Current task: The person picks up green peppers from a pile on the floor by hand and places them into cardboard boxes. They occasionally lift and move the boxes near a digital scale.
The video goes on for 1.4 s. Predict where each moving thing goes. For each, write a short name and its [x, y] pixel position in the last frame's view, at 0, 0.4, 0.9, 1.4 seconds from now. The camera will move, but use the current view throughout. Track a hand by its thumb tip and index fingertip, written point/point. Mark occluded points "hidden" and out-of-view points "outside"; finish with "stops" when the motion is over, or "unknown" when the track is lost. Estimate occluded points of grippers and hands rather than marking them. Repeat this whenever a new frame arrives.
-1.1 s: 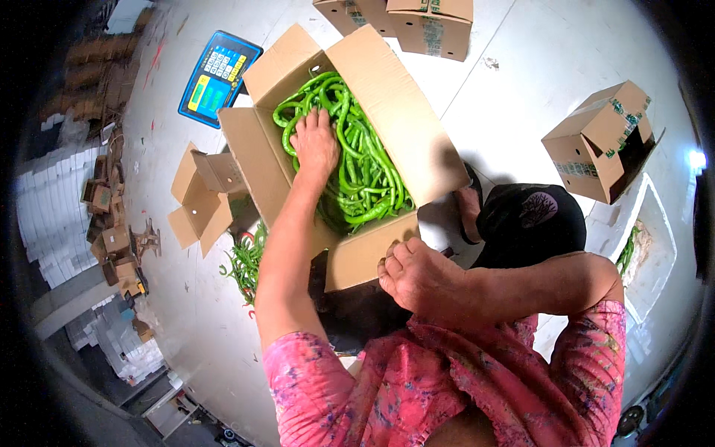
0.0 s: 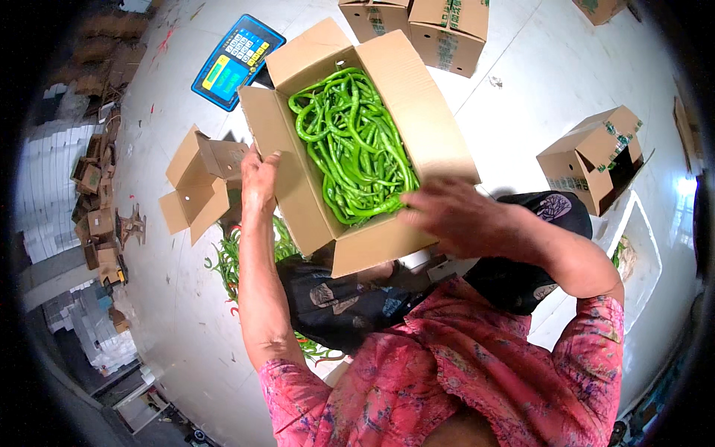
open cardboard box of green peppers: [355, 151] [355, 132] [352, 129] [355, 140]
left hand: [279, 152]/[273, 135] [303, 85]/[279, 69] [253, 57]/[262, 68] [340, 104]/[313, 84]
right hand: [437, 235]/[413, 217] [409, 194]/[396, 179] [410, 213]/[393, 194] [407, 209]/[390, 191]

